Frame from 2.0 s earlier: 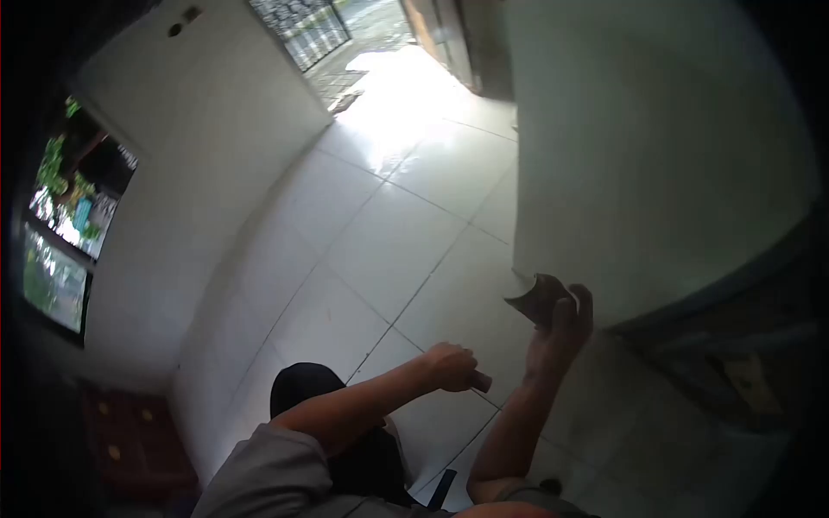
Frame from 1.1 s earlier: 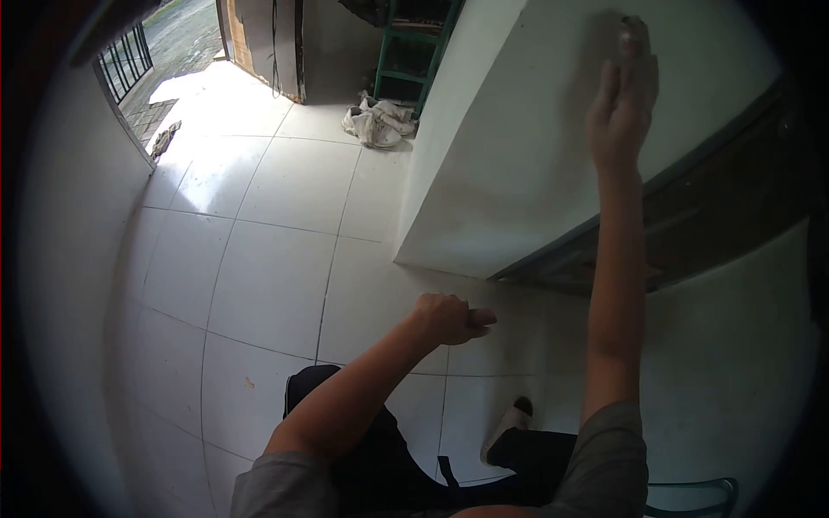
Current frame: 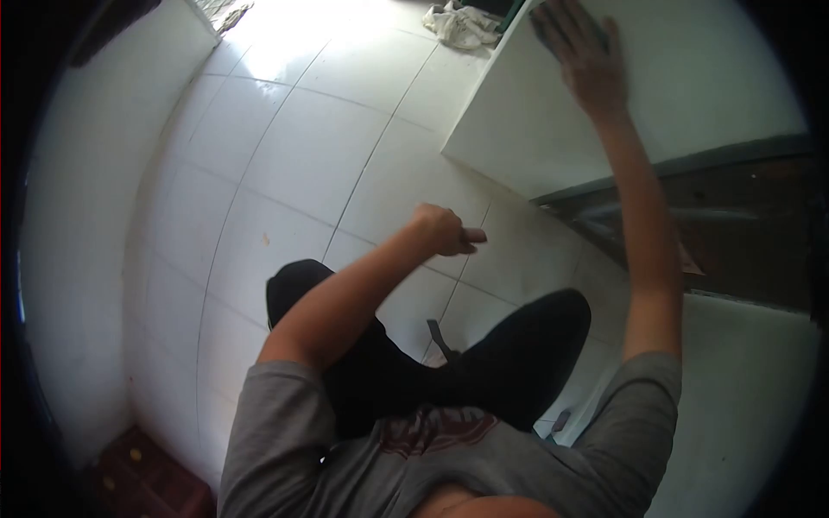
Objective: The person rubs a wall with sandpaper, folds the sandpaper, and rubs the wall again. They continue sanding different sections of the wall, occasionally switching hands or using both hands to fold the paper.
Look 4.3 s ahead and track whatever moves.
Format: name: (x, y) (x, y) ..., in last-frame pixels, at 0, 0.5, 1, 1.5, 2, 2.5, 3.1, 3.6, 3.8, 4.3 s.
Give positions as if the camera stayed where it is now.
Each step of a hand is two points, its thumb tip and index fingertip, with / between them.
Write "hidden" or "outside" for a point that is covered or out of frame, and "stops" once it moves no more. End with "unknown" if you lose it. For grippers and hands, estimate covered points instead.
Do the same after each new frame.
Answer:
folded brown sandpaper piece: (557, 26) (484, 111) (473, 118) (492, 86) (520, 52) (483, 83) (502, 43) (481, 65) (507, 39) (491, 42)
rolled brown sandpaper: (470, 236) (424, 243) (407, 232) (411, 227) (398, 234) (387, 240) (387, 242) (404, 241) (408, 243) (409, 246)
left hand: (477, 259)/(446, 246) (445, 242)/(404, 241) (431, 245)/(386, 252) (429, 242)/(379, 246) (415, 248)/(369, 248) (401, 254)/(358, 256) (405, 256)/(359, 258) (419, 256)/(372, 256) (424, 260)/(377, 256) (422, 262)/(377, 257)
right hand: (562, 50)/(541, 10) (489, 126)/(476, 103) (481, 134)/(462, 115) (497, 108)/(482, 82) (513, 77)/(505, 46) (488, 104)/(474, 79) (503, 73)/(497, 40) (497, 90)/(481, 65) (510, 68)/(499, 38) (502, 75)/(487, 48)

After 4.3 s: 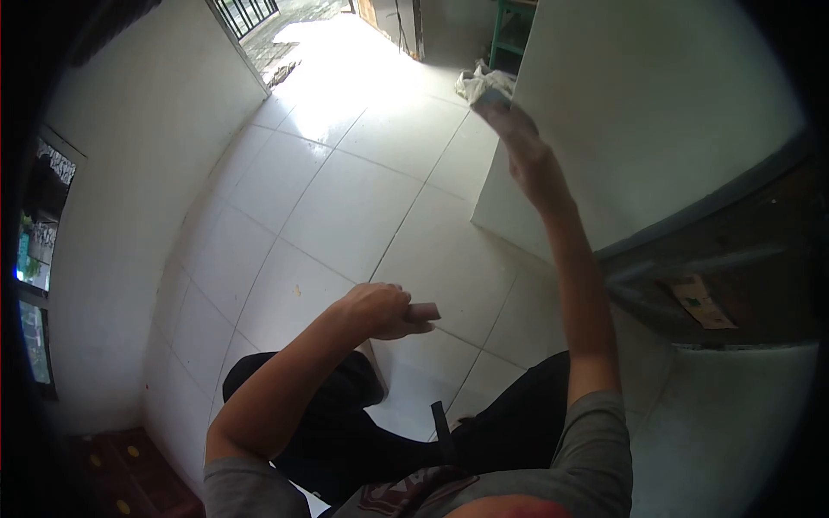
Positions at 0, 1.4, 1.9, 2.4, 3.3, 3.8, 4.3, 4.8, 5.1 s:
folded brown sandpaper piece: (494, 106) (488, 143) (488, 167) (487, 210) (507, 203) (516, 209) (512, 212) (506, 213) (491, 220)
rolled brown sandpaper: (420, 312) (429, 316) (421, 319) (414, 338) (359, 333) (364, 333) (350, 345) (350, 362) (365, 362)
left hand: (431, 328)/(389, 319) (433, 330)/(397, 319) (426, 337)/(392, 325) (419, 349)/(386, 338) (359, 339)/(345, 328) (366, 343)/(363, 326) (358, 350)/(349, 336) (350, 369)/(346, 352) (366, 372)/(363, 353)
right hand: (508, 139)/(488, 113) (502, 160)/(481, 149) (498, 183)/(480, 175) (491, 223)/(485, 220) (511, 220)/(504, 214) (516, 223)/(509, 216) (517, 226)/(509, 218) (506, 227)/(501, 222) (487, 230)/(483, 224)

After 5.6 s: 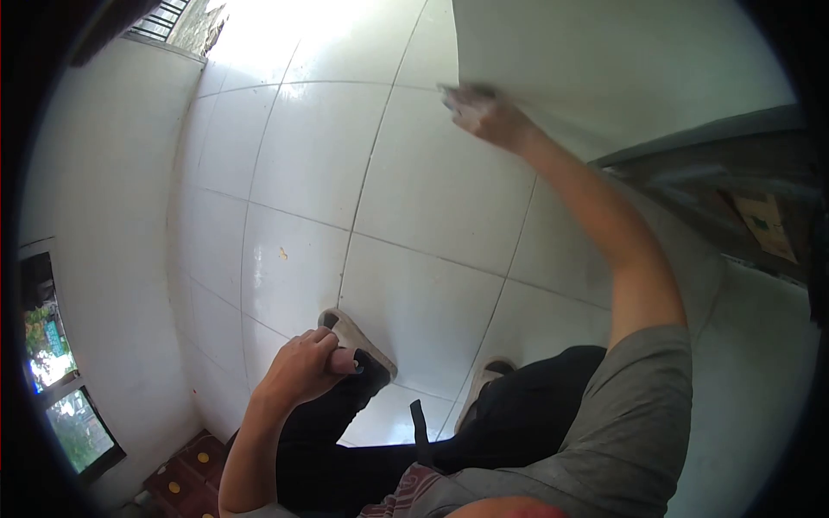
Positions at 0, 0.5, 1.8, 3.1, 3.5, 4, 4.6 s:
folded brown sandpaper piece: (465, 96) (479, 115) (489, 118) (533, 135) (556, 147) hidden hidden
rolled brown sandpaper: (342, 361) (334, 359) (327, 355) (324, 339) (370, 316) (444, 248) (505, 183)
left hand: (350, 370)/(332, 354) (343, 369)/(322, 361) (338, 365)/(318, 360) (331, 346)/(312, 338) (363, 322)/(348, 303) (426, 254)/(417, 224) (479, 203)/(469, 178)
right hand: (466, 118)/(461, 111) (485, 134)/(484, 130) (496, 145)/(497, 141) (540, 161)/(541, 161) (543, 166)/(542, 159) (533, 201)/(531, 188) (532, 203)/(534, 198)

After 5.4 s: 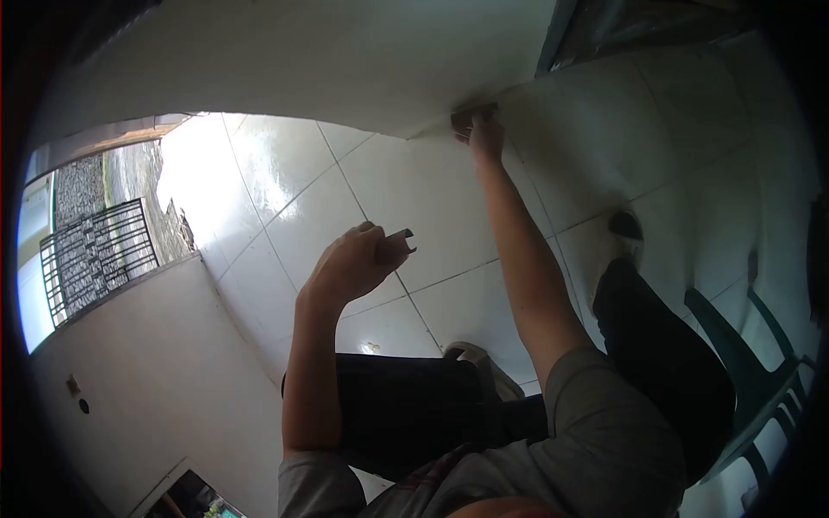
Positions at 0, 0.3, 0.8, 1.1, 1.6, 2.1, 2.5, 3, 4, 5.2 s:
folded brown sandpaper piece: (473, 117) (440, 119) (445, 117) (433, 122) (444, 118) (434, 124) (417, 135) (421, 129) (491, 74) (549, 150)
rolled brown sandpaper: (394, 245) (393, 264) (374, 289) (371, 296) (380, 288) (375, 290) (376, 285) (385, 284) (404, 292) (481, 236)
left hand: (402, 255)/(378, 256) (400, 273)/(378, 273) (377, 294)/(359, 300) (379, 303)/(356, 306) (383, 298)/(363, 302) (381, 295)/(359, 296) (381, 289)/(360, 292) (388, 288)/(364, 291) (411, 295)/(385, 291) (484, 248)/(460, 237)
right hand: (473, 112)/(464, 114) (444, 107)/(430, 121) (441, 109)/(433, 118) (436, 109)/(427, 118) (433, 117)/(430, 116) (429, 120)/(425, 124) (415, 127)/(417, 126) (421, 119)/(416, 126) (491, 72)/(482, 74) (593, 159)/(561, 112)

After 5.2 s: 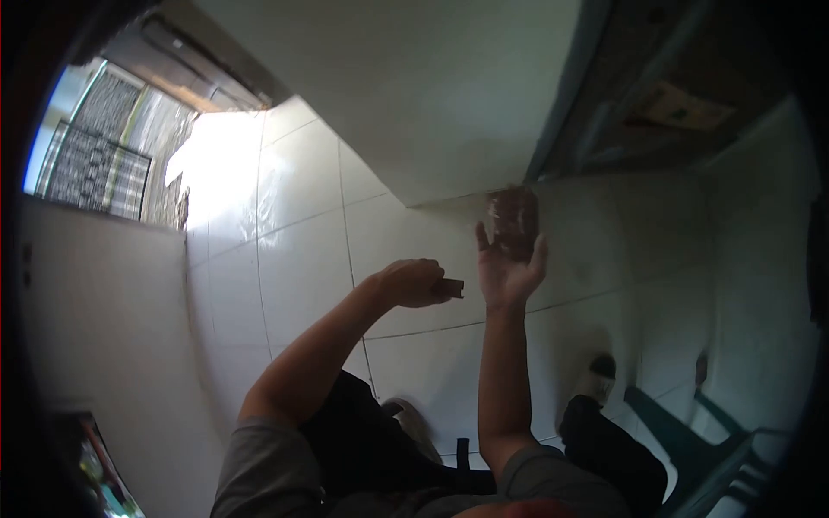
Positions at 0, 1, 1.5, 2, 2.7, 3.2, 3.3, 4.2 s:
folded brown sandpaper piece: (513, 218) (441, 206) (399, 226) (411, 228) (399, 239) (373, 251) (382, 256) (456, 191)
rolled brown sandpaper: (447, 287) (389, 228) (357, 242) (369, 230) (376, 229) (339, 251) (351, 254) (418, 190)
left hand: (447, 296)/(430, 285) (411, 227)/(393, 215) (374, 231)/(373, 250) (381, 226)/(376, 237) (369, 234)/(355, 244) (345, 253)/(338, 256) (352, 262)/(341, 261) (426, 182)/(417, 179)
right hand: (542, 227)/(527, 193) (457, 203)/(451, 175) (408, 221)/(408, 193) (436, 251)/(409, 210) (411, 223)/(399, 203) (380, 225)/(369, 202) (383, 223)/(376, 196) (465, 185)/(464, 154)

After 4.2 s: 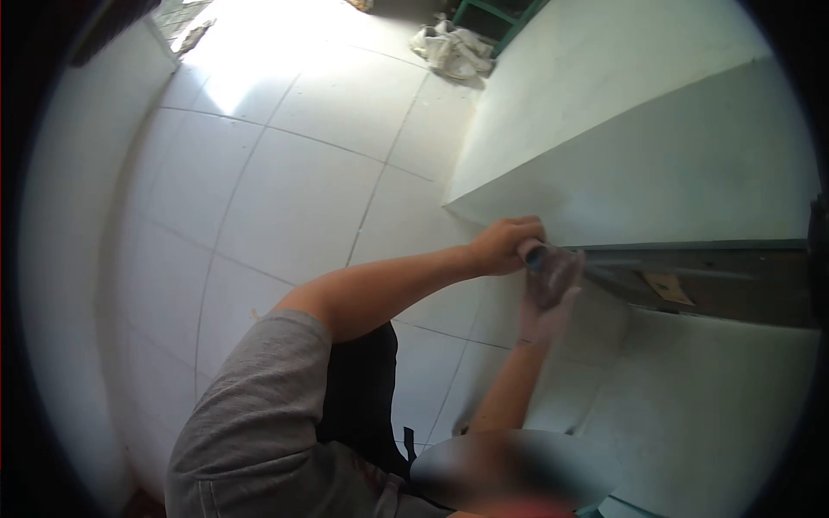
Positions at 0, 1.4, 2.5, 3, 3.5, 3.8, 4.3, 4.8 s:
folded brown sandpaper piece: (556, 276) (361, 196) hidden (330, 88) (356, 67) (398, 45) (474, 46) hidden
rolled brown sandpaper: (531, 251) (331, 192) (371, 135) (329, 64) (334, 3) (375, 11) (419, 55) (412, 83)
left hand: (543, 252)/(537, 243) (333, 193)/(306, 185) (358, 135)/(360, 130) (340, 59)/(332, 62) (333, 5)/outside (365, 7)/(371, 3) (404, 48)/(403, 48) (397, 75)/(401, 79)
right hand: (577, 286)/(574, 252) (346, 196)/(362, 187) (348, 179)/(350, 182) (330, 89)/(330, 85) (359, 67)/(359, 68) (407, 43)/(406, 45) (490, 46)/(496, 53) unknown

